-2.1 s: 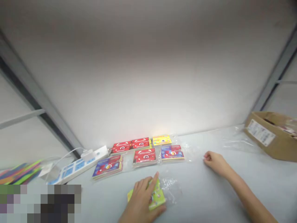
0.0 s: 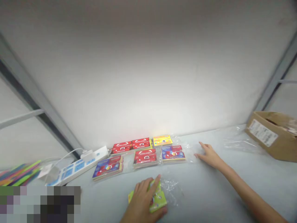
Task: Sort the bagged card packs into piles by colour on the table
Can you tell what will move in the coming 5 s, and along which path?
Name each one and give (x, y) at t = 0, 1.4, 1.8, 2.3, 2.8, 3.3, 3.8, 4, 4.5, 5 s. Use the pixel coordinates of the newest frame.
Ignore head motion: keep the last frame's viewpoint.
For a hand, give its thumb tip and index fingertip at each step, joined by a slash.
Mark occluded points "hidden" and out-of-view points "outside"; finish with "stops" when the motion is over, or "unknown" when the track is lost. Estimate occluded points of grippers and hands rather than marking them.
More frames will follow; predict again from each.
green bagged card pack: (150, 198) (148, 200) (150, 198) (153, 196) (152, 195) (151, 197) (149, 200) (148, 202) (148, 202) (149, 192)
left hand: (164, 211)/(161, 177) (165, 212)/(162, 179) (166, 211)/(161, 173) (165, 208)/(159, 171) (165, 211)/(158, 171) (165, 212)/(157, 171) (165, 216)/(156, 171) (166, 218)/(155, 171) (167, 219)/(155, 170) (163, 203)/(147, 166)
right hand: (197, 153)/(198, 145) (201, 153)/(199, 154) (184, 167)/(181, 169) (170, 160)/(169, 160) (204, 152)/(199, 146) (195, 159)/(195, 160) (200, 163)/(201, 165) (204, 160)/(205, 163) (173, 183)/(168, 181) (171, 165)/(166, 163)

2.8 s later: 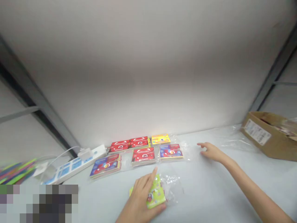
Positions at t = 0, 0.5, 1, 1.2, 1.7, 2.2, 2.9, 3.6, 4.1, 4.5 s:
green bagged card pack: (150, 191) (149, 194) (148, 196) (147, 198) (147, 198) (148, 188) (145, 195) (145, 195) (137, 198) (94, 195)
left hand: (163, 207)/(156, 169) (162, 209)/(156, 168) (162, 212)/(154, 168) (163, 214)/(153, 168) (164, 215)/(153, 168) (161, 200)/(145, 164) (161, 210)/(162, 175) (169, 213)/(158, 174) (154, 217)/(152, 179) (106, 199)/(111, 177)
right hand: (201, 151)/(196, 145) (192, 157)/(192, 159) (197, 161)/(198, 163) (201, 158)/(202, 161) (171, 180)/(166, 179) (169, 163)/(164, 161) (154, 186)/(148, 177) (152, 190)/(149, 174) (158, 184)/(152, 184) (158, 182)/(153, 187)

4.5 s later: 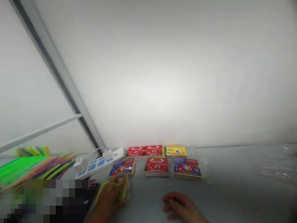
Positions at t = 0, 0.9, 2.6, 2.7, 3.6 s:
red-topped stack of cards: (154, 150) (154, 150) (155, 147) (155, 146) (163, 206)
left hand: (121, 200)/(127, 179) (150, 157)/(150, 146) (157, 150)/(160, 145) (153, 151)/(159, 145) unknown
right hand: (169, 199)/(165, 202) (170, 195)/(165, 200) (171, 190)/(165, 195) (172, 189)/(165, 194) (173, 205)/(161, 205)

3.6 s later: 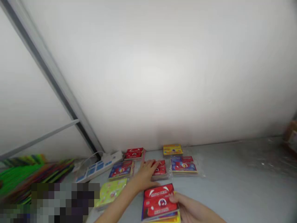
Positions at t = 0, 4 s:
red-topped stack of cards: (160, 202) (151, 187)
right hand: (170, 199)/(159, 201) (166, 203)/(158, 210)

